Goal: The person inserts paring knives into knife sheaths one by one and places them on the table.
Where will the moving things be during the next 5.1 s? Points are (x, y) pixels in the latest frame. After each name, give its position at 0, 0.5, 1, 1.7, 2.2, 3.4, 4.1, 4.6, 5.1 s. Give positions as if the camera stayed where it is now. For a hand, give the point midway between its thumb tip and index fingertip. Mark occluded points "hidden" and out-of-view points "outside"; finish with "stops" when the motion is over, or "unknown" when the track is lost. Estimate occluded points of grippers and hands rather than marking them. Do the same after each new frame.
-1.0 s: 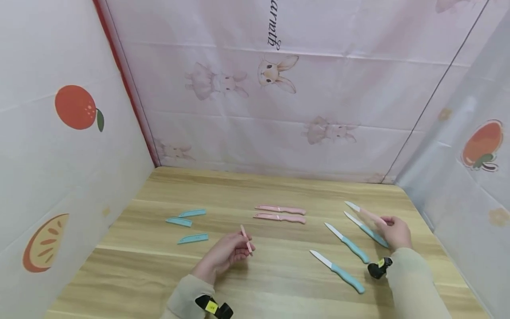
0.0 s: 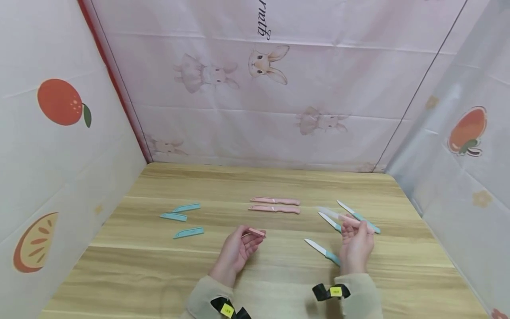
pink paring knife: (346, 220) (310, 232) (301, 233) (300, 234) (298, 234) (295, 233) stops
right hand: (353, 217) (317, 227) (308, 229) (307, 229) (304, 229) (301, 228) stops

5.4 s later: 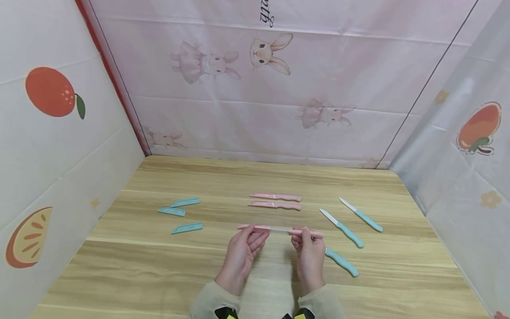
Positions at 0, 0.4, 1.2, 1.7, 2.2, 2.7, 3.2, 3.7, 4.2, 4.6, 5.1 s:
pink knife sheath: (255, 228) (256, 228) (259, 231) (259, 231) (260, 231) (260, 230) (261, 231) (262, 230) (262, 222) (258, 217) (261, 211)
pink paring knife: (292, 232) (292, 232) (289, 233) (288, 233) (287, 233) (285, 233) (286, 233) (286, 233) (288, 225) (284, 219) (284, 215)
left hand: (254, 224) (255, 225) (259, 226) (259, 227) (259, 227) (259, 227) (261, 227) (262, 227) (257, 219) (238, 215) (244, 215)

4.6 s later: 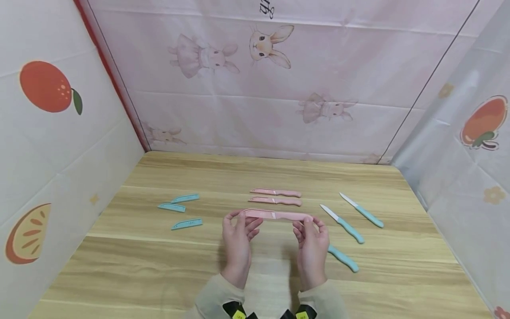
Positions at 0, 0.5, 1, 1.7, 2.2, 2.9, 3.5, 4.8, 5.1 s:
turquoise knife sheath: (186, 198) (186, 198) (186, 198) (186, 198) (189, 196) (191, 193) (205, 195) (236, 230) (243, 233)
turquoise paring knife: (331, 250) (331, 250) (331, 250) (331, 250) (331, 250) (331, 250) (333, 251) (326, 226) (327, 228)
left hand: (238, 211) (244, 211) (248, 215) (246, 213) (202, 193) (182, 197) (199, 194) (230, 216) (234, 220)
right hand: (306, 217) (300, 217) (292, 215) (286, 215) (296, 213) (334, 224) (335, 252) (328, 227) (325, 223)

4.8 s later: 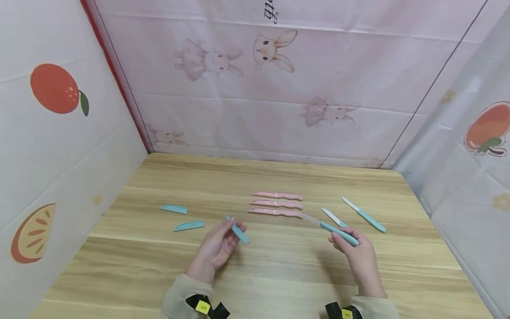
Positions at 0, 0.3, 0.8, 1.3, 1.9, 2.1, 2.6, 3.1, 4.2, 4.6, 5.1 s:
turquoise knife sheath: (237, 231) (245, 234) (252, 231) (257, 232) stops
turquoise paring knife: (328, 228) (327, 229) (314, 234) (308, 236) (307, 234) (305, 234) (304, 234) (301, 235) (300, 239) stops
left hand: (231, 218) (236, 221) (242, 220) (247, 223) stops
right hand: (329, 230) (327, 226) (314, 231) (308, 232) (304, 232) (303, 231) (302, 231) (299, 231) (296, 232) stops

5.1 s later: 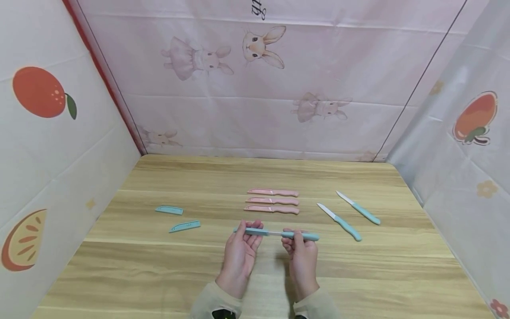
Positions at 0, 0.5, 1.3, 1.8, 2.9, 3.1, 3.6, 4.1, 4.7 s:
turquoise knife sheath: (253, 231) (253, 231) (254, 232) hidden (254, 233) (254, 233) (255, 233) (256, 234) (262, 225)
right hand: (289, 230) (289, 230) (288, 229) (287, 230) (284, 230) (284, 230) (283, 231) (283, 231) (298, 224)

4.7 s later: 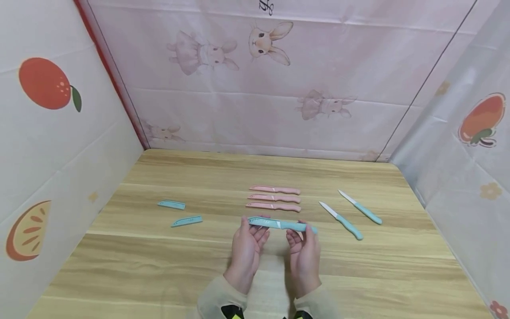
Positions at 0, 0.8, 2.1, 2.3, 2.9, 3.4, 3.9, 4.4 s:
turquoise knife sheath: (265, 222) (263, 206) (259, 212) stops
turquoise paring knife: (288, 225) (285, 213) (279, 214) stops
turquoise knife sheath: (172, 205) (172, 205) (172, 205) (172, 205) (173, 206) (168, 189) (188, 200) (223, 221)
left hand: (250, 215) (247, 208) (195, 197) (169, 201) (163, 200) (158, 182) (187, 194) (215, 213)
right hand: (300, 221) (305, 218) (303, 216) (308, 215) (346, 219) (347, 228) (348, 226) (352, 209)

